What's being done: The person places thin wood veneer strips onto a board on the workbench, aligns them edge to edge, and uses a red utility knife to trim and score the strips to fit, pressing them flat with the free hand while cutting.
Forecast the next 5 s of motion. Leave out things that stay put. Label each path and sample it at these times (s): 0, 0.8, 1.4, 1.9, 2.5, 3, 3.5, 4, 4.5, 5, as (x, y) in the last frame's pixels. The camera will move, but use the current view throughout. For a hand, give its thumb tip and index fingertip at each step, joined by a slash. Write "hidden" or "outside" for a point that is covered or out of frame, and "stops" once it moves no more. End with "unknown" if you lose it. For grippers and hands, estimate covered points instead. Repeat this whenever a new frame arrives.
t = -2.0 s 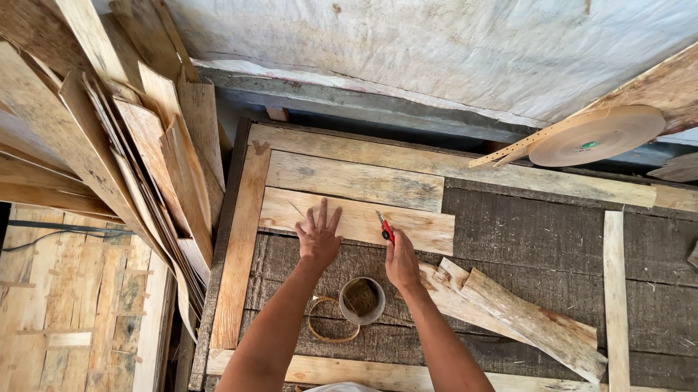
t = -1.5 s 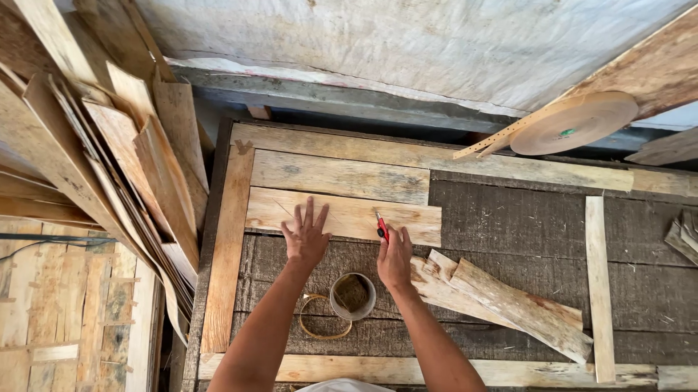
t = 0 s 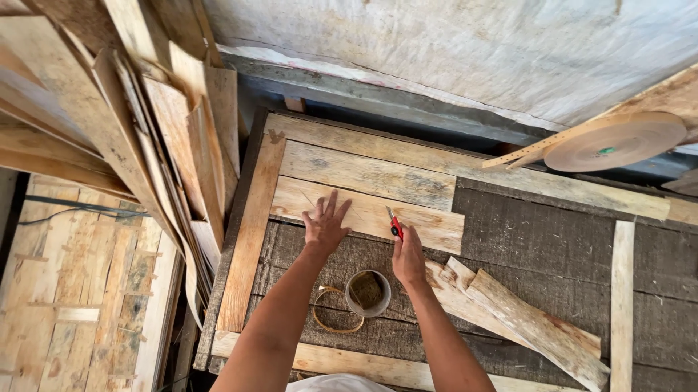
red utility knife: (395, 225) (393, 224) (392, 228) (395, 234) (403, 271) (413, 289) (399, 290) (474, 288) (540, 276) (544, 262)
plastic cup with brown sponge: (368, 293) (368, 293) (368, 293) (368, 293) (368, 293) (368, 293) (370, 298) (444, 289) (517, 271) (526, 254)
left hand: (350, 230)/(349, 198) (344, 225)/(344, 198) (343, 229)/(346, 200) (342, 231)/(344, 213) (333, 274)/(330, 260) (336, 287)/(336, 278) (346, 298)/(345, 289) (397, 299)/(396, 285) (463, 300)/(458, 285) (465, 295)/(460, 278)
right hand: (398, 236)/(400, 224) (397, 236)/(398, 223) (397, 239)/(400, 226) (398, 248)/(401, 235) (403, 283)/(408, 277) (401, 295)/(409, 300) (385, 301)/(388, 301) (456, 293)/(456, 296) (524, 278)/(524, 280) (530, 269)/(531, 274)

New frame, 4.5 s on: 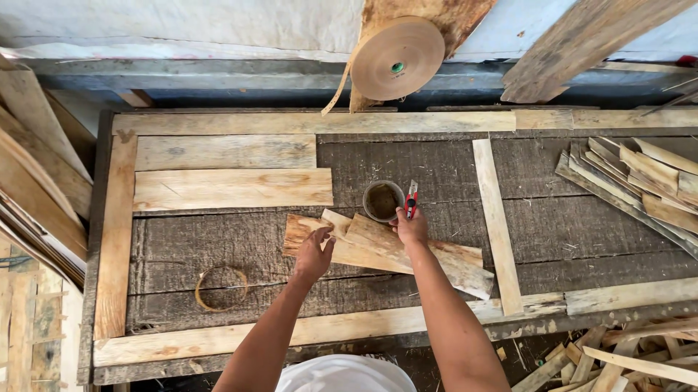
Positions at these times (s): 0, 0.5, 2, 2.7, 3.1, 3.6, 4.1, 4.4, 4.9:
red utility knife: (411, 201) (404, 186) (373, 247) (379, 231) (367, 245) (371, 243) (372, 231) (373, 215) (370, 198)
plastic cup with brown sponge: (384, 201) (379, 179) stops
wide veneer strip with brown-stained end: (376, 257) (376, 257) (373, 253) (380, 255) (378, 263) (374, 269) (378, 263) (351, 239) (335, 216)
whitish veneer strip with knot: (405, 255) (405, 255) (409, 257) (420, 233) (423, 242) stops
mottled tan veneer strip: (421, 253) (421, 253) (421, 253) (427, 220) (428, 226) stops
left hand: (333, 238)/(329, 227) (341, 236)/(335, 223) (317, 234)/(315, 222) (302, 241)/(278, 227) (279, 240)/(284, 248) (262, 243)/(278, 245) (254, 248)/(275, 247) (288, 244)/(298, 249) (321, 247)/(319, 246)
right hand: (398, 207)/(400, 209) (393, 195)/(398, 201) (380, 260)/(385, 246) (387, 242)/(392, 230) (375, 255)/(378, 244) (373, 251)/(375, 247) (372, 239)/(376, 235) (366, 223)/(366, 220) (355, 207)/(353, 206)

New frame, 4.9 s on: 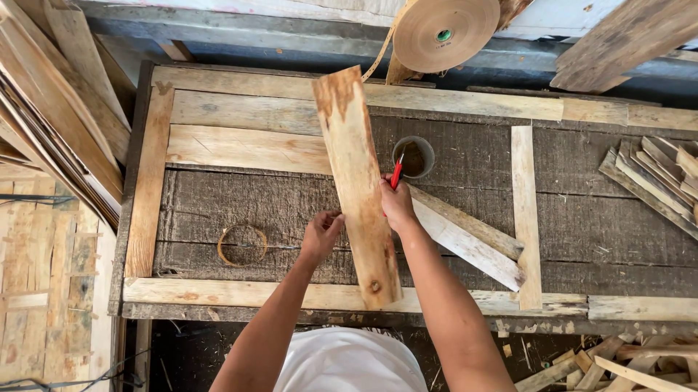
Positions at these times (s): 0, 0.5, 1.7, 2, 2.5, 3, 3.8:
red utility knife: (397, 173) (365, 192) (296, 187) (289, 175) (285, 180) (298, 185) (292, 188)
wide veneer strip with brown-stained end: (359, 187) (325, 190) (267, 205) (264, 196) stops
left hand: (342, 217)/(340, 216) (285, 204)/(288, 200) (258, 203)/(252, 178) (256, 220)/(250, 175) (251, 217)/(250, 176) stops
right hand: (381, 181)/(378, 180) (350, 194)/(346, 195) (298, 193)/(300, 186) (290, 180)/(292, 176) (293, 188)/(289, 173) (305, 195)/(304, 180) (299, 195)/(296, 182)

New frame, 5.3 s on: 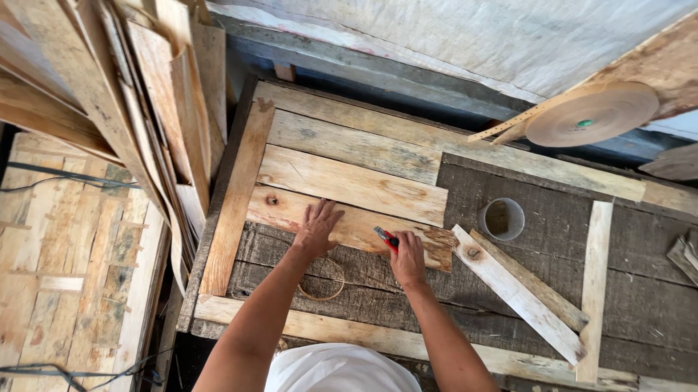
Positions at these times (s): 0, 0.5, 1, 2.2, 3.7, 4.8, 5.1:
red utility knife: (388, 240) (457, 241) (447, 232) (469, 254) (453, 242) stops
whitish veneer strip with knot: (516, 293) (516, 293) (516, 293) (520, 316) (534, 300) stops
left hand: (336, 245)/(341, 209) (337, 247)/(344, 211) (362, 253)/(366, 225) (368, 257)/(368, 227) (346, 251)/(345, 213) (348, 248)/(341, 215) (357, 225)/(344, 195)
right hand: (392, 249)/(394, 235) (453, 250)/(466, 235) (451, 241)/(458, 226) (461, 268)/(480, 246) (447, 247)/(455, 243) stops

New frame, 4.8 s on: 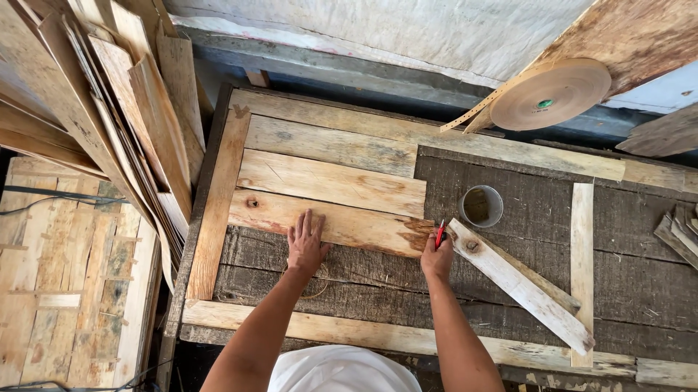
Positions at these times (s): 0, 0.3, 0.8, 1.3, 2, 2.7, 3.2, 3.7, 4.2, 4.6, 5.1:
red utility knife: (440, 235) (436, 233) (435, 233) (430, 230) (427, 225) (440, 231) (417, 226) (371, 225) (375, 226) (366, 228) (400, 203)
left hand: (331, 245)/(321, 213) (337, 221)/(322, 193) (344, 218)/(332, 187) stops
right hand: (433, 234)/(437, 230) (429, 234)/(435, 230) (427, 235)/(435, 233) (425, 233)/(435, 224) (422, 230)/(431, 221) (431, 230)/(437, 224) (414, 227)/(423, 216) (374, 232)/(387, 207) (377, 233)/(390, 207) (369, 235)/(383, 209) (398, 207)/(403, 200)

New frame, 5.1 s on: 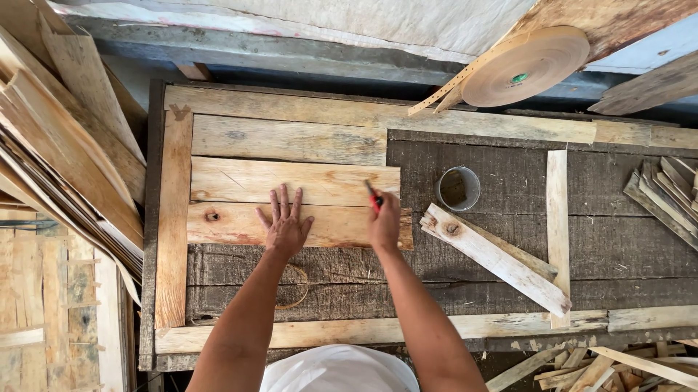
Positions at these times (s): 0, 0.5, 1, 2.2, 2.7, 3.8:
red utility knife: (374, 198) (364, 198) (364, 205) (420, 203) (400, 232) (385, 227)
left hand: (313, 215)/(299, 188) (313, 216)/(303, 190) (305, 220)/(315, 191) (368, 227)/(367, 202) stops
right hand: (373, 203)/(377, 194) (366, 206)/(370, 184) (368, 214)/(364, 187) (410, 205)/(412, 199) (391, 242)/(395, 237) (381, 247)/(395, 222)

